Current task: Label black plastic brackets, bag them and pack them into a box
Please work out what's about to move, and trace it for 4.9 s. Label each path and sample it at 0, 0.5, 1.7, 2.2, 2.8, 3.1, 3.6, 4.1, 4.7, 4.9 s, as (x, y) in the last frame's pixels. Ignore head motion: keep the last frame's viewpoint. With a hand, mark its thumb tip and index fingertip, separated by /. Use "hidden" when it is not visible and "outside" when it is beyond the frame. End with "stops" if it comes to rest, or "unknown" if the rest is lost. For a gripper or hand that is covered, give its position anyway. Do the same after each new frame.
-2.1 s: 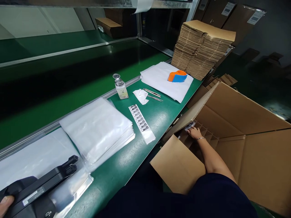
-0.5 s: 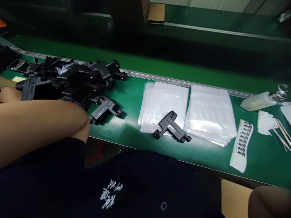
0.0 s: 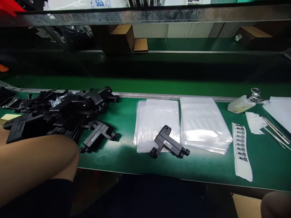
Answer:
black plastic bracket: (168, 143) (167, 145) (163, 143) (166, 147) (163, 141) (165, 142) (178, 138) (179, 139) (189, 138) (189, 138)

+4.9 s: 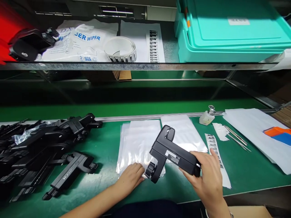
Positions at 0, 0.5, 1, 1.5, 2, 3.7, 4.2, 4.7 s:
black plastic bracket: (172, 154) (159, 158) (169, 154) (169, 158) (165, 162) hidden (155, 167) (165, 185)
clear plastic bag: (142, 144) (142, 144) (142, 144) (142, 144) (142, 144) (143, 150) (137, 145) (143, 146)
left hand: (141, 175)/(143, 175) (152, 159)/(146, 136) (142, 167)/(146, 163) (141, 175)/(144, 171) (129, 181)/(139, 177) (137, 158)/(137, 161) (139, 156)/(141, 159) (147, 164)/(147, 166)
right hand: (181, 165)/(189, 154) (169, 166)/(175, 157) (177, 165)/(184, 154) (182, 154)/(180, 153) (178, 158)/(177, 156) unknown

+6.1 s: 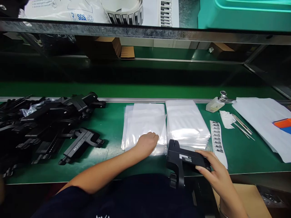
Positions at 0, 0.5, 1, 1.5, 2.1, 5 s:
black plastic bracket: (184, 159) (172, 158) (177, 155) (191, 165) (149, 134) hidden
clear plastic bag: (148, 128) (148, 128) (149, 134) (145, 138) (143, 128) hidden
left hand: (153, 141)/(154, 143) (157, 145)/(156, 148) (157, 146)/(157, 149) (158, 151)/(159, 154) (172, 150)/(179, 147) (162, 148)/(163, 142)
right hand: (196, 163)/(195, 152) (185, 159)/(183, 149) (188, 157)/(187, 146) (191, 156)/(187, 148) (166, 149)/(163, 141) unknown

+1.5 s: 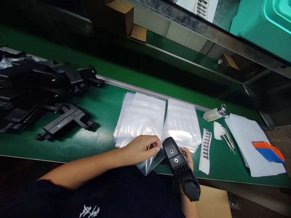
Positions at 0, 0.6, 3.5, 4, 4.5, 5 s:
black plastic bracket: (180, 166) (148, 128) hidden hidden hidden hidden
black plastic bracket: (65, 121) (65, 121) (65, 121) (76, 114) (149, 133) (152, 142)
clear plastic bag: (145, 132) (145, 122) hidden hidden hidden hidden
left hand: (157, 148)/(156, 151) (171, 150)/(177, 149) (158, 145)/(159, 139) (73, 123)/(72, 115) (152, 140)/(159, 128) (152, 136)/(150, 130)
right hand: (183, 158)/(180, 149) (162, 147)/(161, 139) unknown

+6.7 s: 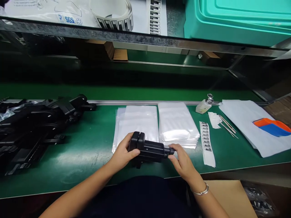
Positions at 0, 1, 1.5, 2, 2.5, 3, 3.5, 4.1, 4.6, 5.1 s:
black plastic bracket: (149, 150) (152, 142) (150, 140) (139, 131) (156, 146) (155, 146) (151, 144) (139, 152) (142, 144) (135, 139)
left hand: (141, 151)/(139, 136) (138, 131)/(144, 131) (137, 134)/(142, 129) (126, 122)/(134, 125) (150, 150)/(152, 124) (149, 149)/(151, 126) (133, 139)/(145, 136) (140, 131)/(150, 133) (139, 127)/(143, 127) (165, 139)/(164, 135)
right hand: (171, 153)/(168, 146) (171, 142)/(169, 139) (169, 138)/(167, 140) (148, 162)/(144, 150) (167, 137)/(160, 137) (169, 143)/(165, 136) (168, 143)/(166, 138) (143, 157)/(145, 146) (202, 143)/(202, 139) (212, 152)/(212, 157)

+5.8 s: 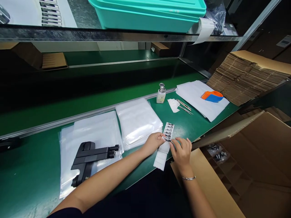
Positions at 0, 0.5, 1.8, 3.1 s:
black plastic bracket: (91, 159) (91, 159) (91, 159) (103, 164)
strip of barcode labels: (165, 144) (166, 143) (166, 138) (144, 137)
small barcode label: (167, 139) (171, 143) (171, 137) (113, 156)
left hand: (168, 141)/(166, 138) (167, 146)/(168, 135) (127, 153)/(134, 142) (96, 158)/(100, 146)
right hand: (172, 142)/(171, 140) (176, 144)/(174, 142) (167, 137)/(170, 127) (106, 152)/(111, 156)

